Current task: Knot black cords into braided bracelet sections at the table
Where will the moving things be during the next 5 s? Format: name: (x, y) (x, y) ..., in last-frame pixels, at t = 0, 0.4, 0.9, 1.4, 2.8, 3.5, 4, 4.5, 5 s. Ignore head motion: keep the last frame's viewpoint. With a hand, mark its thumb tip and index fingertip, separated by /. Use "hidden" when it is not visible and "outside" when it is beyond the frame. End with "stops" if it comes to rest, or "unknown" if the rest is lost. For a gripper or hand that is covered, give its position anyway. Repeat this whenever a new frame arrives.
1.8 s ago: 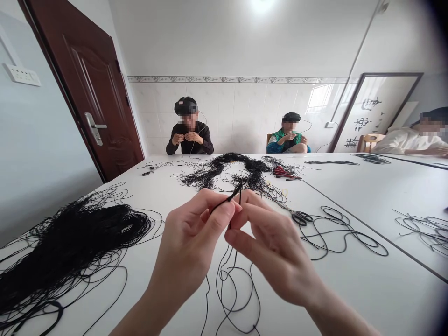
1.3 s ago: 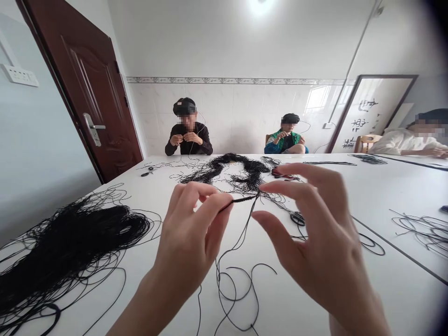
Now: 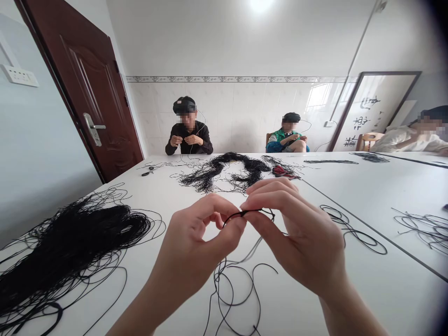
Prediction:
black cord with braided section: (243, 213) (236, 197) (237, 198) (240, 196) (243, 213) (239, 207) (232, 195) (239, 198) (239, 199)
left hand: (239, 217)/(243, 228) (229, 204)/(230, 218) (228, 205)/(230, 223) (222, 203)/(231, 206) (235, 217)/(241, 224) (232, 211)/(237, 219) (226, 200)/(228, 206) (232, 206)/(232, 211) (235, 209)/(235, 215)
right hand: (249, 212)/(245, 213) (231, 225)/(242, 239) (236, 231)/(253, 260) (251, 221)/(252, 220) (251, 212)/(250, 221) (246, 207)/(242, 213) (223, 218)/(230, 227) (232, 212)/(237, 228) (233, 213)/(245, 237)

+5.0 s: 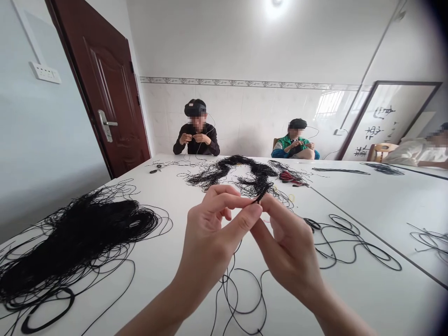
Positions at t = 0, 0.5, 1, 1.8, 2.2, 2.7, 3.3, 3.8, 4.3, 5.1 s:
black cord with braided section: (259, 199) (253, 196) (249, 192) (253, 267) (267, 298) (274, 213) (283, 167) (274, 175) (244, 175) (249, 177)
left hand: (255, 208)/(257, 214) (249, 200)/(252, 215) (240, 190)/(241, 200) (210, 229)/(214, 249) (203, 242)/(215, 240) (218, 173)/(235, 202) unknown
right hand: (252, 212)/(264, 236) (258, 230)/(272, 258) (244, 235)/(266, 250) (291, 224)/(297, 246) (348, 275)/(327, 308) (278, 218)/(270, 215) (290, 169)/(284, 170) (281, 178)/(282, 175) (247, 181)/(247, 176) (252, 178)/(251, 175)

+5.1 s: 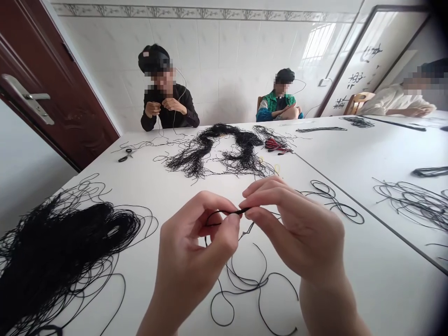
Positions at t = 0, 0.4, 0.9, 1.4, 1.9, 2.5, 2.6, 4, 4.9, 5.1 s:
black cord with braided section: (240, 212) (242, 211) (241, 212) (241, 210) (243, 214) (239, 216) (239, 216) (241, 216) (244, 201) (218, 179)
left hand: (231, 216)/(237, 222) (226, 213)/(236, 218) (231, 214)/(242, 216) (227, 214)/(239, 217) (227, 217)/(237, 222) (229, 219)/(239, 222) (231, 219)/(239, 223) (227, 218)/(238, 226) (239, 206)/(240, 222) (226, 163)/(220, 192)
right hand: (246, 210)/(244, 215) (250, 208)/(250, 216) (249, 209)/(250, 216) (250, 210)/(250, 213) (250, 213)/(252, 217) (249, 214)/(252, 221) (248, 214)/(251, 222) (248, 215)/(245, 221) (252, 194)/(250, 202) (218, 142)/(219, 149)

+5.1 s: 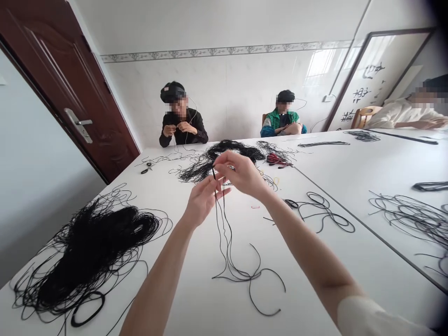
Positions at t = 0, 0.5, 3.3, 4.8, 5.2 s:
black cord with braided section: (216, 187) (211, 192) (216, 202) (217, 211) (217, 208)
left hand: (219, 178)/(217, 194) (216, 193)/(219, 201) (197, 205)/(203, 207) (211, 211)/(211, 217) (213, 208)/(215, 213)

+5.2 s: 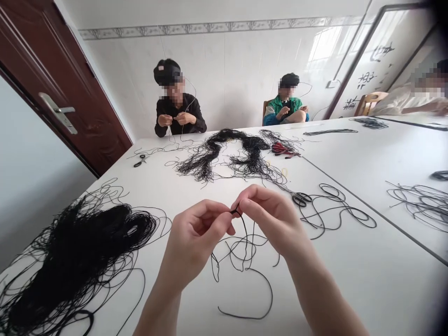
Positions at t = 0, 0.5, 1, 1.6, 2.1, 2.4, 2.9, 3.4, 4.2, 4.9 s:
black cord with braided section: (236, 214) (229, 212) (229, 215) (219, 201) (208, 191) (223, 203) (228, 207) (226, 201) (226, 198) (225, 198)
left hand: (229, 213)/(233, 221) (223, 213)/(226, 221) (225, 216)/(228, 222) (215, 202)/(214, 213) (196, 190)/(195, 200) (222, 201)/(224, 207) (230, 206)/(231, 214) (225, 204)/(223, 213) (223, 197)/(224, 205) (223, 193)/(223, 209)
right hand: (238, 200)/(237, 212) (228, 199)/(230, 211) (227, 201)/(230, 213) (225, 208)/(218, 195) (234, 200)/(232, 203) (236, 201)/(231, 208) (236, 198)/(234, 205) (240, 201)/(234, 206) (226, 201)/(227, 209) (238, 195)/(232, 198)

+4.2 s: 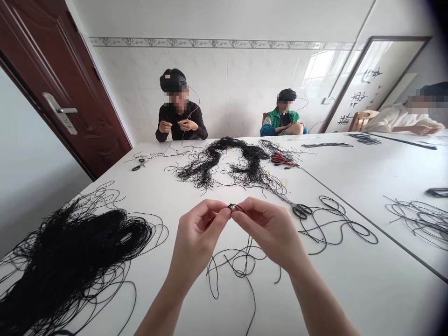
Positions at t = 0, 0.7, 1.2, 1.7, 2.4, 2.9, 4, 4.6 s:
black cord with braided section: (232, 208) (232, 208) (219, 198) (194, 198) (233, 208) (239, 222) (225, 202) (234, 208)
left hand: (230, 206)/(231, 215) (231, 203)/(230, 219) (215, 196)/(211, 204) (191, 190)/(193, 195) (230, 203)/(229, 210) (238, 218)/(236, 227) (225, 198)/(222, 204) (234, 207)/(231, 214)
right hand: (233, 211)/(233, 220) (246, 206)/(241, 209) (268, 198)/(263, 208) unknown

